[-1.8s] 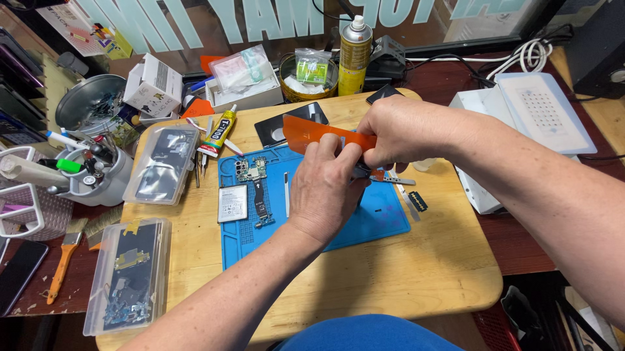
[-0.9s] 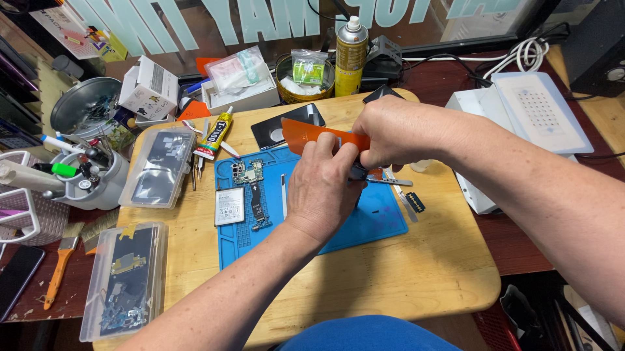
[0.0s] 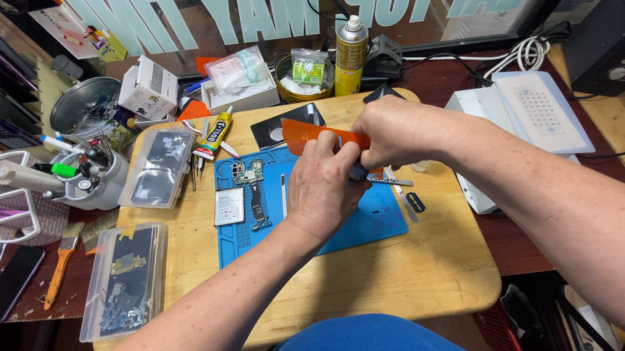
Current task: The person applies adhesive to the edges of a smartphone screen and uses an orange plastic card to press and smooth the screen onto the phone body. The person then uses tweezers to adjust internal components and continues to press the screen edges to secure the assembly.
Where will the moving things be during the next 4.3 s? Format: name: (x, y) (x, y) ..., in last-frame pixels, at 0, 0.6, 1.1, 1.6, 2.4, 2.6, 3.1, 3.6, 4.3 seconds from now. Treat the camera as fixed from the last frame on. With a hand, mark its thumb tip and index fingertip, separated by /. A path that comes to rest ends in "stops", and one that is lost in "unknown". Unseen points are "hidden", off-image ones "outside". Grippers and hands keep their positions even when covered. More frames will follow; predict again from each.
orange plastic card: (325, 139) (325, 139) (325, 140) (324, 140) (325, 140) (325, 140) (333, 141) (341, 137) (297, 119)
opened smartphone frame with screen and flex cable: (357, 174) (357, 174) (358, 175) (358, 175) (359, 174) (360, 174) (359, 173) (364, 173) (323, 166)
small translucent squeeze bottle: (422, 166) (422, 166) (422, 166) (422, 166) (422, 166) (422, 166) (422, 166) (427, 149) (379, 151)
left hand: (367, 189)/(358, 160) (365, 191)/(356, 159) (366, 192)/(358, 162) (368, 192)/(358, 161) (367, 192)/(358, 163) (367, 192)/(357, 163) (368, 184)/(358, 160) (374, 160)/(358, 158) (305, 129)/(294, 138)
right hand: (368, 158)/(374, 153) (366, 160)/(369, 158) (367, 158)/(371, 160) (367, 157)/(369, 158) (367, 158)/(369, 157) (368, 159)/(370, 157) (369, 150)/(363, 146) (414, 171)/(434, 145) (373, 168)/(370, 141)

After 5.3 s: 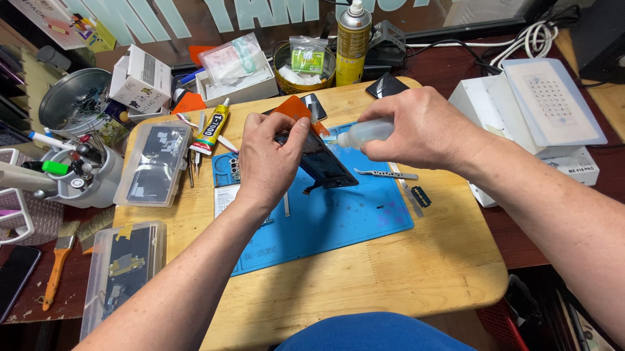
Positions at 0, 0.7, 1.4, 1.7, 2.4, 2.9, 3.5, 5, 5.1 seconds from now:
orange plastic card: (295, 110) (297, 110) (331, 133) (333, 135) (332, 136) (339, 137) (336, 135) (333, 127) (333, 128)
opened smartphone frame with screen and flex cable: (322, 161) (324, 162) (354, 166) (360, 166) (356, 164) (362, 165) (362, 158) (369, 161) (370, 161)
small translucent squeeze bottle: (366, 135) (368, 133) (431, 143) (445, 148) (439, 146) (366, 92) stops
left hand: (307, 121)/(297, 132) (309, 121)/(299, 132) (372, 159)/(354, 152) (370, 177)/(358, 156) (364, 175)/(351, 158) (369, 176)/(356, 159) (369, 168)/(357, 148) (356, 163)/(363, 146) (356, 162)/(362, 147)
right hand: (372, 147)/(367, 122) (372, 148)/(370, 120) (423, 154)/(439, 139) (440, 151)/(456, 131) (417, 154)/(443, 130) (358, 105)/(365, 83) (395, 146)/(380, 141) (381, 150)/(375, 140) (381, 150)/(375, 139)

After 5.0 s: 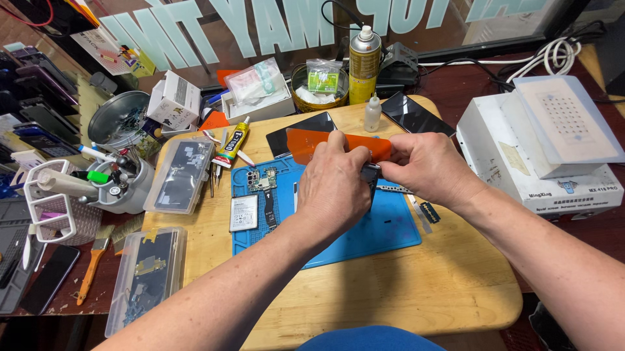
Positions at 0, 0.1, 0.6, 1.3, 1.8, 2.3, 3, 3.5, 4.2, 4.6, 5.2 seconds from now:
orange plastic card: (339, 145) (339, 146) (338, 147) (338, 148) (338, 148) (351, 145) (411, 165) stops
opened smartphone frame with screen and flex cable: (370, 177) (370, 178) (371, 177) (371, 178) (371, 176) (374, 176) (351, 187) (339, 195) (314, 187) (313, 183) (318, 186)
curved metal tweezers: (392, 188) (392, 188) (392, 188) (392, 188) (392, 188) (392, 188) (392, 188) (386, 188) hidden hidden (341, 181)
small clear plastic film piece: hidden hidden hidden hidden hidden hidden hidden (355, 168) (316, 163) (318, 158) (327, 167)
left hand: (357, 180)/(365, 164) (357, 179)/(364, 165) (356, 180)/(366, 164) (357, 180)/(366, 162) (363, 183)/(367, 163) (377, 183)/(367, 172) (353, 178)/(341, 170) (333, 186)/(327, 182) (302, 176)/(299, 177) (301, 187)/(292, 176) (308, 187)/(299, 179)
right hand: (383, 167)/(377, 158) (383, 167)/(377, 157) (382, 167)/(374, 155) (381, 166)/(377, 157) (382, 167)/(376, 157) (394, 152)/(395, 153) (455, 166)/(464, 157) (406, 196)/(412, 189) (337, 162)/(340, 153) (339, 161)/(343, 157) (351, 165)/(355, 158)

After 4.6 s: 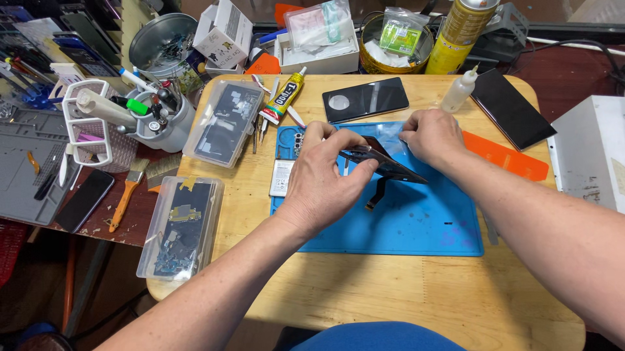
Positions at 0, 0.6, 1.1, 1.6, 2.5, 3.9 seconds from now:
opened smartphone frame with screen and flex cable: (387, 163) (394, 168) (401, 171) (399, 160) (401, 157) (420, 166)
small clear plastic film piece: (393, 132) (405, 146) (439, 156) (455, 166) (454, 162) hidden
left hand: (373, 164)/(363, 149) (383, 166)/(372, 154) (398, 174)/(385, 160) (398, 152)/(380, 138) (399, 144)/(381, 133) (432, 140)/(414, 133)
right hand: (401, 136)/(406, 133) (416, 144)/(422, 137) (443, 152)/(440, 147) (430, 163)/(430, 157) (429, 152)/(428, 150) (438, 167)/(444, 163)

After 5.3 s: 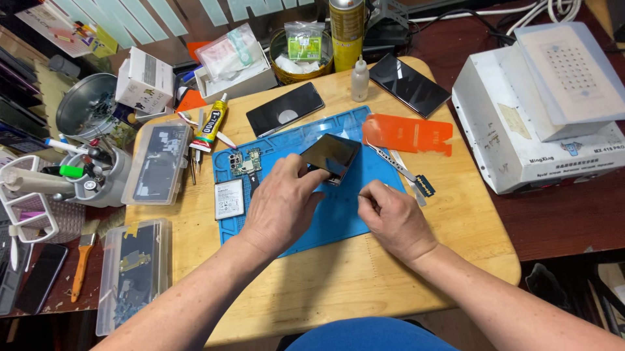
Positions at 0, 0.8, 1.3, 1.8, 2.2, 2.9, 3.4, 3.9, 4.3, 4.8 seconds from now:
opened smartphone frame with screen and flex cable: (329, 158) (343, 172) (345, 178) (345, 177) (348, 174) (347, 175) (347, 175) (349, 176) (349, 176) (306, 171)
left hand: (320, 199)/(327, 176) (343, 181)/(331, 173) (342, 176)/(334, 174) (344, 171)/(335, 170) (346, 163)/(337, 162) (350, 169)/(342, 161) (349, 169)/(342, 161) (351, 171)/(343, 161) (352, 169)/(342, 161) (277, 142)/(272, 158)
right hand: (363, 196)/(367, 197) (367, 178)/(369, 179) (365, 186)/(364, 185) (365, 183)/(365, 181) (363, 181)/(364, 179) (361, 182)/(365, 182) (360, 183)/(367, 182) (360, 182)/(369, 183) (361, 182)/(368, 180) (368, 125)/(376, 111)

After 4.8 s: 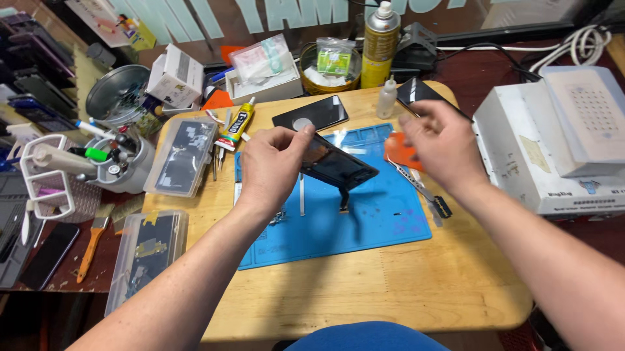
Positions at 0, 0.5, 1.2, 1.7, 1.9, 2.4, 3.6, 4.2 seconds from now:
opened smartphone frame with screen and flex cable: (335, 163) (329, 180) (328, 180) (328, 180) (328, 181) (327, 181) (328, 177) (345, 171)
small translucent squeeze bottle: (387, 99) (389, 94) (361, 150) (358, 149) (359, 148) (357, 147) (425, 110) (403, 92)
left hand: (310, 130)/(300, 145) (292, 149)/(294, 173) (291, 146)/(297, 169) (291, 148)/(297, 169) (291, 147)/(297, 173) (291, 147)/(297, 170) (292, 144)/(295, 165) (333, 157)/(322, 154)
right hand: (403, 124)/(411, 111) (383, 93)/(392, 77) (349, 163)/(361, 141) (344, 161)/(357, 144) (343, 161)/(357, 144) (342, 160)/(355, 144) (423, 101)/(423, 94) (416, 97)/(428, 65)

